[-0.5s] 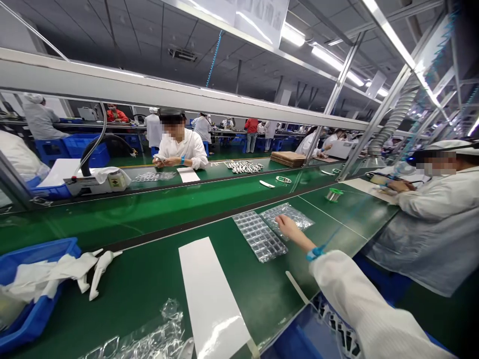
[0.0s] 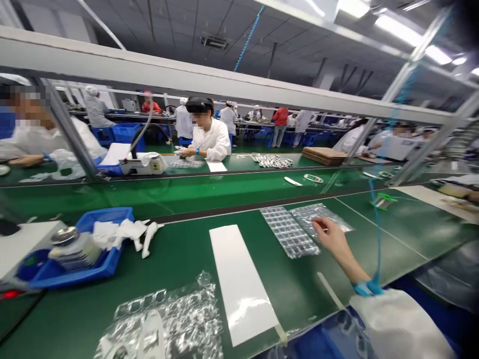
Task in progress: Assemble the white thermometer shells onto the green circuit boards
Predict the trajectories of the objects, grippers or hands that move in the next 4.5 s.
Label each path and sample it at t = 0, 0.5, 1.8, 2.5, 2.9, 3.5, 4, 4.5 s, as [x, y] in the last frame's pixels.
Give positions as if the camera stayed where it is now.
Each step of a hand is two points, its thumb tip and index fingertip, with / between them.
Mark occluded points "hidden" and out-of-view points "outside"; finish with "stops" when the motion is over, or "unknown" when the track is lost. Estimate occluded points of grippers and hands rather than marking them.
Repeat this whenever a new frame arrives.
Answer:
small clear display lens: hidden [170, 296] outside outside outside hidden hidden outside
right hand: [313, 221]/[311, 223] [176, 296]/[170, 307] [110, 343]/outside outside unknown

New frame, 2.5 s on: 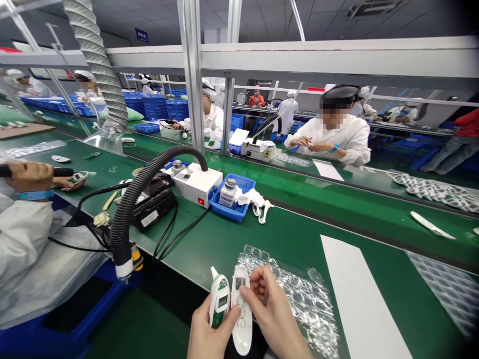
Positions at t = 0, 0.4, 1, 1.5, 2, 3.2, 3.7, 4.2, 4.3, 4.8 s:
white thermometer front shell: [241, 309] [141, 321] [84, 327] [136, 350] [169, 347] hidden hidden [381, 335] [405, 346] [390, 344]
thermometer body with green circuit board: [219, 300] [108, 338] [62, 339] [106, 356] [129, 351] hidden hidden [369, 319] [392, 334] hidden
small clear display lens: [240, 283] [161, 295] [118, 296] [160, 309] [185, 309] hidden hidden hidden [373, 329] [355, 318]
left hand: [242, 303]/[236, 301] [126, 317]/[154, 313] [92, 308]/[119, 312] [122, 322]/[151, 316] [145, 321]/[162, 308] unknown
right hand: [242, 287]/[248, 290] [157, 295]/[156, 302] [126, 285]/[120, 312] [172, 302]/[149, 329] [194, 316]/[172, 332] unknown

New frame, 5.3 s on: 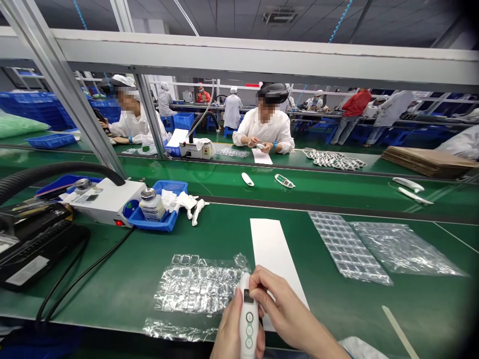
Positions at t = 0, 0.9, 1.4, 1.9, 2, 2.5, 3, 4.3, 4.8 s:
white thermometer front shell: [249, 317] [245, 319] [240, 312] [240, 270] [244, 230] [196, 184] stops
thermometer body with green circuit board: hidden hidden hidden hidden [242, 235] [196, 185] stops
white thermometer front shell: [247, 179] [247, 179] [247, 179] [247, 179] [247, 179] [213, 168] [215, 170] hidden outside
thermometer body with green circuit board: [284, 182] [284, 182] [284, 182] [284, 182] [284, 182] [284, 182] [243, 166] hidden hidden
small clear display lens: [249, 296] [247, 297] [244, 299] [245, 273] [254, 231] hidden hidden hidden hidden
left hand: [235, 284]/[261, 314] [238, 288]/[261, 318] [251, 305]/[248, 293] [239, 267]/[241, 263] [231, 239]/[233, 231] [218, 182]/[219, 177] [219, 176]/[217, 174] unknown
right hand: [254, 286]/[258, 302] [253, 287]/[256, 305] [247, 287]/[241, 284] [243, 255]/[238, 261] [255, 221]/[250, 226] [258, 178]/[259, 175] [249, 178]/[247, 182] [237, 249]/[231, 244] [189, 302]/[199, 321]

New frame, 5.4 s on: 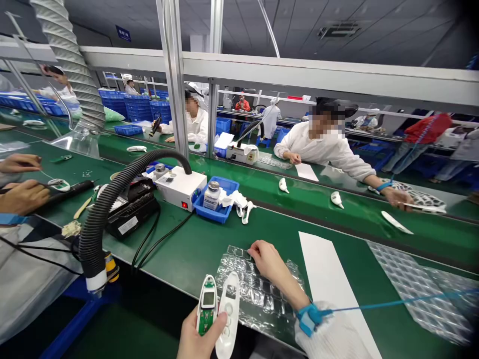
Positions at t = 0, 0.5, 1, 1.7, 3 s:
white thermometer front shell: [228, 314] [213, 308] [220, 307] [237, 309] [71, 336]
thermometer body with green circuit board: [207, 305] [192, 303] [199, 303] [216, 303] [49, 354]
small clear display lens: [249, 252] [248, 254] [239, 264] [235, 288] [102, 307]
left hand: [230, 308]/[224, 309] [219, 302]/[216, 303] [223, 302]/[219, 301] [235, 305]/[229, 304] [73, 322]/[100, 320]
right hand: [253, 248]/[251, 254] [251, 251]/[248, 256] [243, 258]/[243, 268] [241, 279]/[239, 290] [109, 292]/[101, 319]

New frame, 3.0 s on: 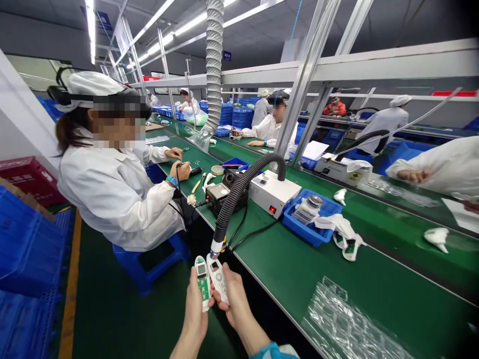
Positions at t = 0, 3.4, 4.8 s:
white thermometer front shell: [218, 279] outside outside
thermometer body with green circuit board: [203, 282] outside hidden
small clear display lens: [215, 266] hidden outside
left hand: [199, 266]/[211, 275] outside outside
right hand: [222, 258]/[212, 274] outside outside

